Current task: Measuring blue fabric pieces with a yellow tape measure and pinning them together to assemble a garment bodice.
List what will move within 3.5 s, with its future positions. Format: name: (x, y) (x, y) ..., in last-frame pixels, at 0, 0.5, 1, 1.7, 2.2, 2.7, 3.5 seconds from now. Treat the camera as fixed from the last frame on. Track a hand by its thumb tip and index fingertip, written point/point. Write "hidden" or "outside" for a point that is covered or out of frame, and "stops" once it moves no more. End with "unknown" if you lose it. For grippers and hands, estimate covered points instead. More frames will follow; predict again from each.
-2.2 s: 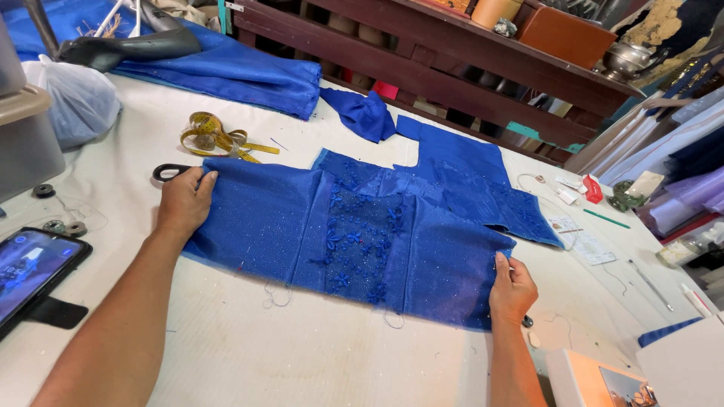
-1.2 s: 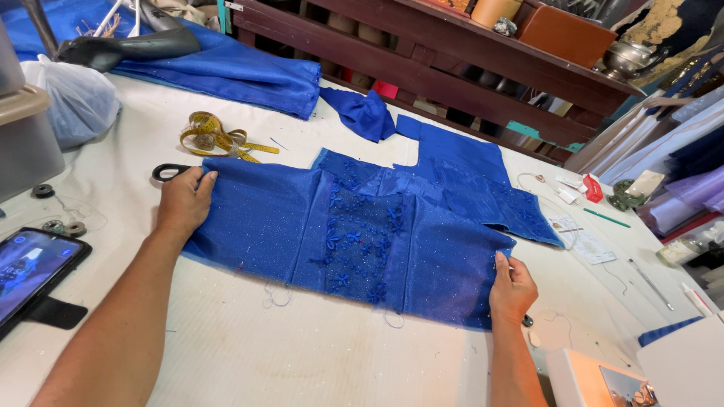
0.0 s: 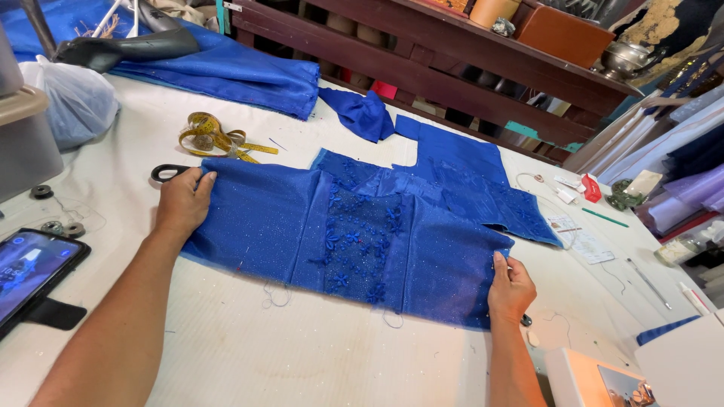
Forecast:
blue bodice panel with floral lace center: (352, 243) (351, 243) (351, 242) (352, 243) (351, 243) (342, 266) (326, 340)
left hand: (209, 172)/(207, 187) (209, 172)/(207, 188) (210, 172)/(207, 188) (209, 172)/(207, 188) (208, 172)/(205, 186) (187, 196)/(179, 192) (131, 276)/(129, 274)
right hand: (501, 254)/(500, 257) (501, 255)/(500, 258) (501, 255)/(500, 258) (501, 254)/(500, 258) (500, 255)/(499, 258) (496, 278)/(496, 280) (498, 350)/(509, 364)

